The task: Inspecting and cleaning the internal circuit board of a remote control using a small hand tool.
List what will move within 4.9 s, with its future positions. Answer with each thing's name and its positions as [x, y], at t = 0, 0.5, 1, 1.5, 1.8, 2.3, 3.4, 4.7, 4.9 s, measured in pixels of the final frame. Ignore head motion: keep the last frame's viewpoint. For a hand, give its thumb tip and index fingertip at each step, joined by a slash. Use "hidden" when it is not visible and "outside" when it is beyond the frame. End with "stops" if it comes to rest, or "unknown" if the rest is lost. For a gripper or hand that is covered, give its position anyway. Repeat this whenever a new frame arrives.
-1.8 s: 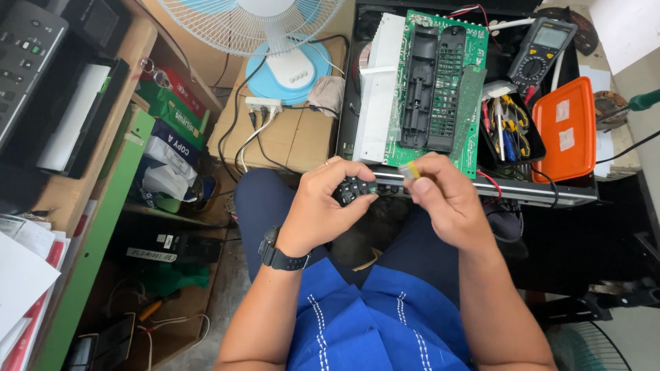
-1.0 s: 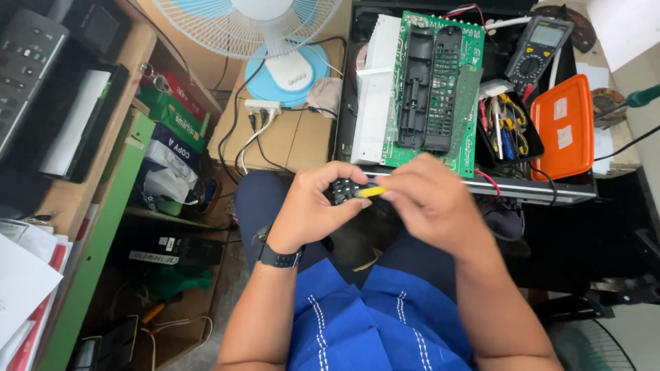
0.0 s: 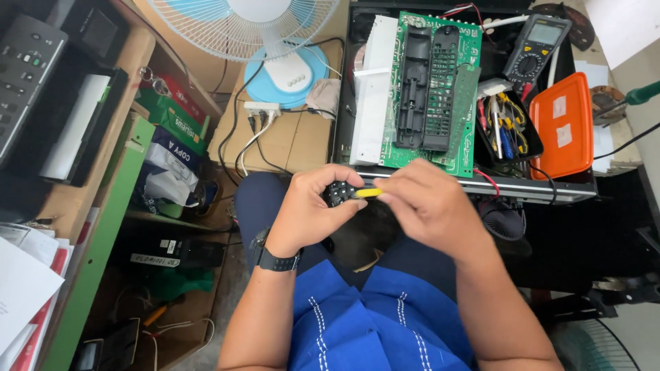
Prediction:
black rubber remote keypad: [339, 193] [338, 190] [343, 193] [337, 188] [336, 186] [332, 178] [324, 169] [349, 200] [348, 199]
small yellow brush: [376, 192] [381, 191] [381, 190] [373, 193] [373, 185] [384, 182] [367, 191] [373, 199] [395, 186]
left hand: [359, 203]/[362, 183] [357, 199]/[359, 178] [362, 203]/[364, 183] [358, 199]/[357, 179] [356, 198]/[354, 176] [354, 192]/[344, 164] [337, 167]/[328, 150] [366, 175]/[364, 169] [365, 179]/[364, 172]
right hand: [382, 191]/[376, 193] [386, 189]/[381, 190] [384, 192]/[383, 196] [378, 192]/[378, 198] [377, 187]/[375, 189] [387, 184]/[382, 182] [373, 190]/[366, 189] [385, 191]/[381, 196] [398, 184]/[396, 189]

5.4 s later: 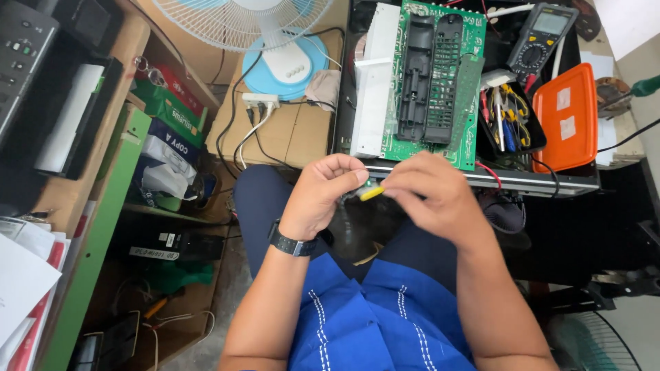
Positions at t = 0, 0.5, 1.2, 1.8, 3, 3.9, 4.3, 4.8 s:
black rubber remote keypad: [349, 194] [347, 181] [351, 187] [350, 187] [348, 184] [353, 193] [331, 179] [330, 169]
small yellow brush: [379, 190] [411, 173] [395, 184] [396, 177] [374, 171] [404, 179] [396, 166] [399, 173]
left hand: [366, 173]/[364, 165] [366, 187]/[365, 158] [375, 198]/[376, 171] [372, 202]/[374, 171] [362, 179]/[357, 144] [366, 199]/[363, 144] [341, 179]/[319, 148] [340, 171]/[347, 178]
right hand: [389, 184]/[388, 187] [414, 172]/[412, 170] [400, 182]/[397, 184] [404, 177]/[400, 180] [384, 176]/[377, 173] [378, 189]/[374, 180] [361, 174]/[359, 165] [360, 176]/[359, 167]

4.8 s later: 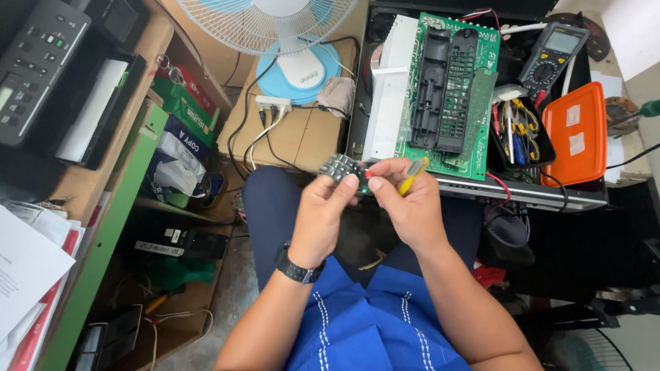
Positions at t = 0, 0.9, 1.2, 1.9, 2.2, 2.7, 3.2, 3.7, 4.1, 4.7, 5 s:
black rubber remote keypad: [343, 171] [334, 166] [343, 170] [338, 166] [340, 161] [350, 166] [358, 167] [365, 172] [366, 176] [368, 193] [368, 197]
small yellow brush: [411, 178] [366, 177] [373, 179] [377, 190] [376, 187] [388, 180] [383, 185] [368, 208] [378, 205] [393, 190] [387, 198]
left hand: [354, 174]/[360, 181] [349, 169]/[349, 161] [360, 174]/[359, 168] [348, 170]/[352, 168] [347, 167]/[358, 167] [354, 175]/[367, 174] [357, 173]/[367, 179] [367, 181]/[375, 187] [368, 192]/[376, 195] [369, 190]/[374, 197] [370, 193]/[373, 202]
right hand: [372, 180]/[372, 171] [368, 182]/[366, 172] [373, 182]/[371, 171] [379, 189]/[375, 181] [379, 188]/[373, 179] [382, 179]/[379, 177] [381, 184]/[378, 181] [371, 206]/[373, 210] [389, 200]/[387, 204] [400, 191]/[400, 191] [392, 197]/[391, 198]

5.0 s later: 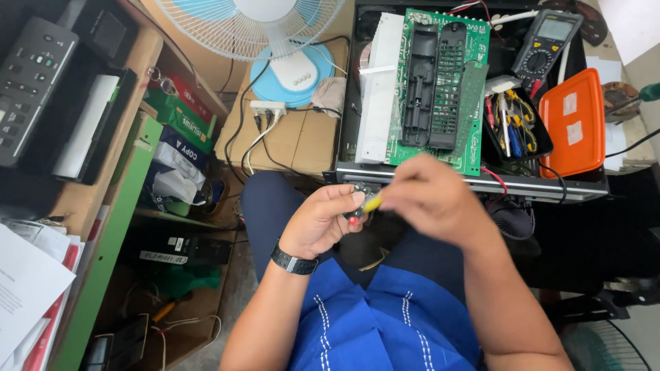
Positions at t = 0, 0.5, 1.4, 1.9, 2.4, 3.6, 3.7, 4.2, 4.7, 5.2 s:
black rubber remote keypad: [361, 200] [365, 197] [359, 190] [368, 182] [372, 194] [357, 181] [358, 184] [354, 192] [350, 192] [358, 190]
small yellow brush: [377, 201] [365, 219] [409, 173] [418, 187] [426, 162] [386, 154] [378, 173] [380, 179] stops
left hand: [363, 196]/[366, 205] [364, 196]/[367, 203] [362, 191]/[365, 192] [365, 195]/[369, 183] [372, 209]/[372, 162] [363, 193]/[360, 165] [361, 191]/[358, 162] [360, 192]/[361, 170] [358, 193]/[362, 172] [361, 194]/[368, 174]
right hand: [383, 200]/[382, 201] [374, 212]/[374, 212] [406, 175]/[406, 167] [381, 186]/[386, 178] [394, 175]/[381, 169] [391, 164]/[379, 149] [386, 179]/[369, 168] [392, 182]/[385, 181] stops

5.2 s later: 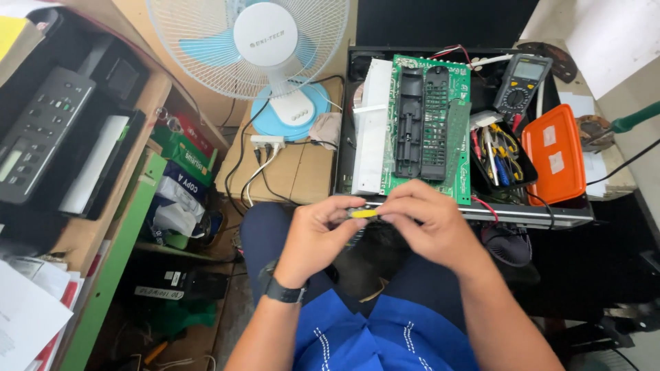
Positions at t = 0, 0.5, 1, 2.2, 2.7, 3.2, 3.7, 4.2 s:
black rubber remote keypad: [354, 221] [355, 221] [351, 211] [350, 218] [350, 209] [346, 207] [345, 205] [351, 207]
small yellow brush: [371, 213] [369, 215] [389, 208] [372, 215] [384, 200] [369, 209] stops
left hand: [357, 224]/[363, 204] [361, 222]/[368, 202] [352, 222]/[355, 201] [354, 227]/[352, 203] [362, 220]/[353, 188] [356, 215]/[347, 188] stops
right hand: [387, 212]/[380, 214] [384, 214]/[378, 216] [400, 210]/[394, 212] [385, 213]/[381, 214] [393, 207]/[391, 195] [377, 219]/[373, 202] [371, 218]/[364, 202] [372, 215]/[364, 201]

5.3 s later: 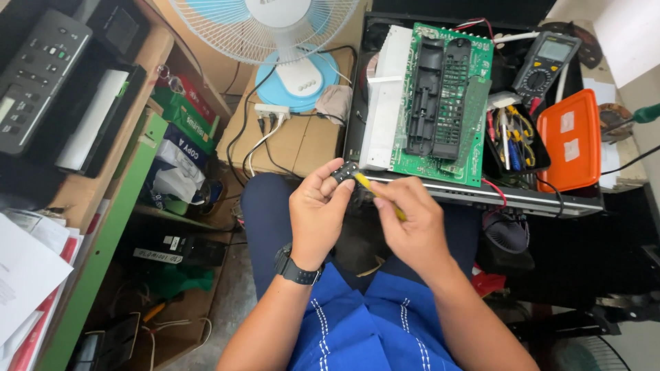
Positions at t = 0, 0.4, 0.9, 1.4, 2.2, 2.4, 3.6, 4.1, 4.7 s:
black rubber remote keypad: [345, 173] [352, 178] [345, 178] [367, 191] [360, 199] [356, 195] [349, 201] stops
small yellow brush: [374, 192] [371, 184] [374, 187] [386, 173] [397, 179] [390, 192] [389, 196] [390, 200] [399, 194]
left hand: [348, 182]/[340, 158] [356, 184]/[346, 160] [349, 182]/[342, 158] [359, 187]/[358, 166] [364, 208]/[367, 173] [358, 203]/[359, 172] [356, 215]/[361, 184] stops
right hand: [379, 195]/[371, 182] [374, 187]/[369, 173] [375, 188]/[374, 175] [381, 179]/[383, 174] [377, 187]/[375, 184] [366, 206]/[369, 186] [360, 217]/[365, 191] [362, 219]/[368, 194] [393, 201]/[387, 177]

